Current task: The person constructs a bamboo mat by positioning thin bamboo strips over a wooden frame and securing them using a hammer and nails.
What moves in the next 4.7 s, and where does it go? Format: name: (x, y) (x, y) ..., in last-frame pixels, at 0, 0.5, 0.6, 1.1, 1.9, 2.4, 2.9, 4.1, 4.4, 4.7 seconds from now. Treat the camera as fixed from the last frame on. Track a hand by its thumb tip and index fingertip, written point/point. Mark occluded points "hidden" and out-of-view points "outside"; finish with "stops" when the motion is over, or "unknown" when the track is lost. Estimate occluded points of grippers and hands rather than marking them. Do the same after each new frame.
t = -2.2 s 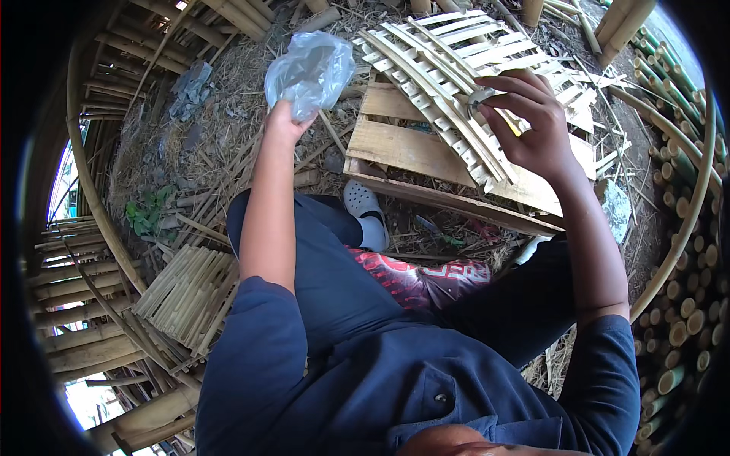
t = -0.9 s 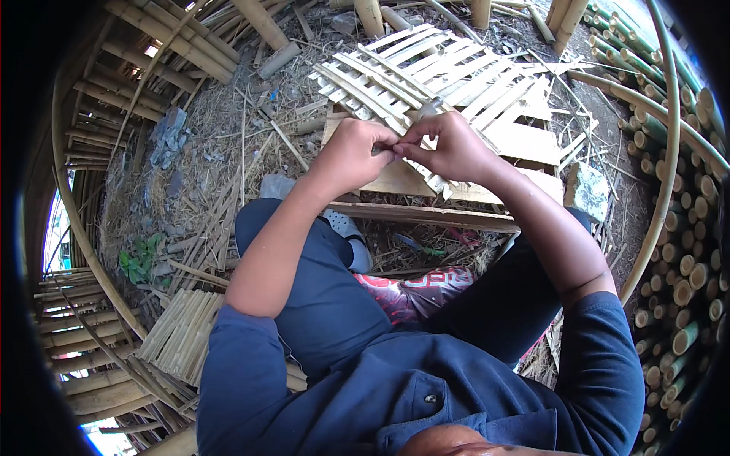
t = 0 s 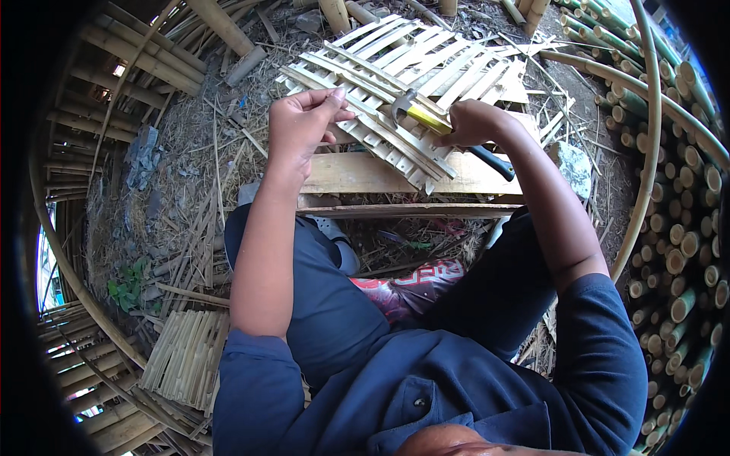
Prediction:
yellow-handled claw hammer: (439, 127) (434, 100) (430, 93) (391, 146) (410, 131) (484, 199) (516, 201) (539, 164) (544, 167) (545, 173)
bamboo lattice mat: (408, 85) (408, 85) (408, 85) (404, 81) (409, 83) (412, 110) (431, 116) (435, 117) stops
thin bamboo strip: (394, 82) (394, 82) (394, 82) (391, 79) (406, 83) (416, 108) (445, 120) (463, 109) stops
left hand: (342, 93)/(342, 98) (276, 90)/(275, 95) (277, 90)/(276, 95) (278, 88)/(279, 90) (287, 86)/(288, 90) (283, 100)/(284, 103) (334, 130)/(336, 131) (373, 150)/(373, 153) (373, 154)/(371, 157) (364, 148)/(363, 152)
right hand: (440, 144)/(466, 135) (443, 117)/(452, 117) (422, 119)/(444, 118) (386, 164)/(406, 141) (420, 156)/(431, 139) (491, 210)/(481, 178) (524, 202)/(527, 194) (548, 153)/(552, 157) (556, 155)/(555, 156) (563, 176)/(558, 169)

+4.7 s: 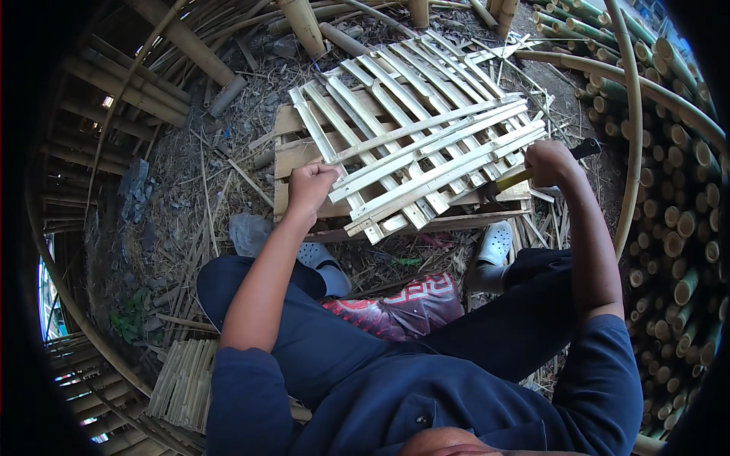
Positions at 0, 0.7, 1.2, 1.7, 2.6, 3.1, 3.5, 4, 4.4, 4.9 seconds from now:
yellow-handled claw hammer: (525, 176) (522, 182) (518, 185) (538, 193) (427, 117) (396, 163) (395, 148) (375, 150) (385, 146) (373, 157)
thin bamboo strip: (427, 123) (428, 127) (433, 125) (435, 125) (420, 131) (427, 131) (417, 138) (426, 134) (429, 132) (423, 135)
left hand: (339, 172)/(339, 177) (330, 181)/(327, 182) (329, 171)/(334, 171) (335, 176)/(337, 174) (348, 197)/(349, 193) (331, 196)/(328, 198) (331, 203)/(328, 203) stops
right hand: (543, 176)/(538, 170) (538, 197)/(533, 184) (515, 197)/(532, 189) (546, 212)/(553, 203) (417, 127)/(434, 128) (406, 171)/(411, 165) (389, 163)/(405, 154) (371, 155)/(376, 150) (377, 151)/(383, 141) (363, 176)/(365, 156)

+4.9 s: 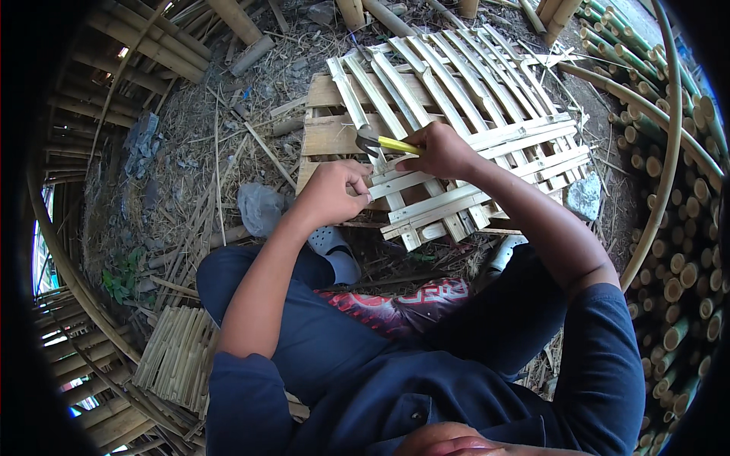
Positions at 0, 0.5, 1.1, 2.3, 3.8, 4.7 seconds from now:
yellow-handled claw hammer: (415, 150) (408, 149) (444, 115) (485, 88) (425, 159) (421, 154)
small metal nails: hidden hidden hidden hidden (377, 162) (310, 136)
left hand: (366, 199)/(361, 200) (367, 202)/(361, 201) (364, 201)/(359, 201) (364, 199)/(360, 200) (372, 163)/(372, 159) (303, 149)/(305, 132)
right hand: (401, 170)/(404, 148) (396, 159)/(405, 153) (424, 124)/(437, 129) (464, 80)/(469, 92) (417, 171)/(428, 175) (408, 170)/(431, 172)

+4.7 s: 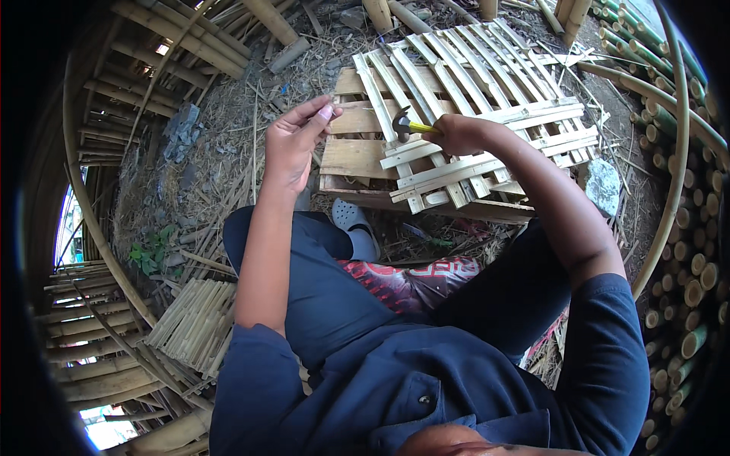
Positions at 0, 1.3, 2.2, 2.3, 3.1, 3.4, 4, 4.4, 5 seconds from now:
yellow-handled claw hammer: (433, 130) (432, 134) (437, 143) (438, 144) (437, 137) (425, 135) (427, 142) (424, 140) (428, 135)
small metal nails: (333, 103) (308, 131) (395, 140) stops
left hand: (327, 111)/(330, 100) (297, 133)/(298, 120) (391, 145)/(392, 140) stops
right hand: (421, 142)/(443, 148) (423, 141)/(434, 145) (432, 150)/(442, 159) (432, 149)/(442, 159) (427, 140)/(445, 153) (418, 135)/(436, 155) (418, 142)/(438, 160) stops

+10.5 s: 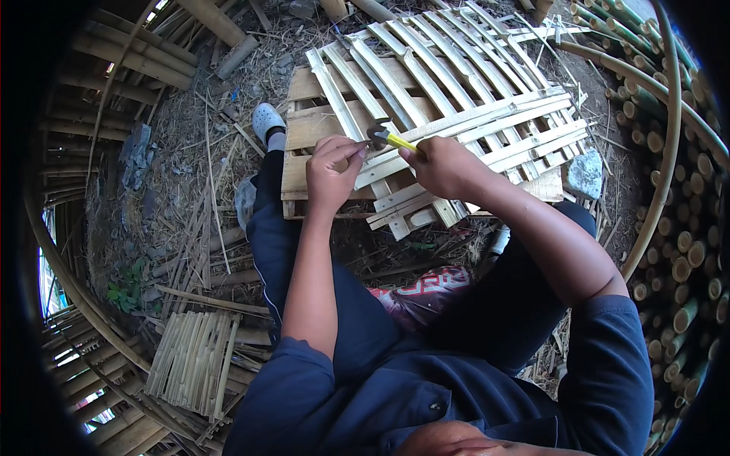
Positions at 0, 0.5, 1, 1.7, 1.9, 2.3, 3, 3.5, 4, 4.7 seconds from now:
yellow-handled claw hammer: (413, 149) (412, 148) (402, 148) (399, 151) (399, 152) (401, 156) (398, 153) (397, 156) (401, 156) (410, 142)
left hand: (360, 153)/(362, 144) (363, 157)/(361, 141) (363, 159)/(331, 122) (366, 159)/(332, 121) (366, 159)/(338, 126) (367, 159)/(344, 130) (366, 160)/(342, 130) (366, 159)/(344, 128) (367, 159)/(344, 129) (363, 157)/(359, 144)
right hand: (403, 152)/(424, 171) (402, 153)/(422, 171) (390, 149)/(412, 170) (391, 157)/(412, 176) (388, 157)/(412, 172) (392, 158)/(413, 177) (390, 155)/(410, 176) (388, 159)/(408, 177) (388, 157)/(409, 175) (401, 145)/(419, 169)

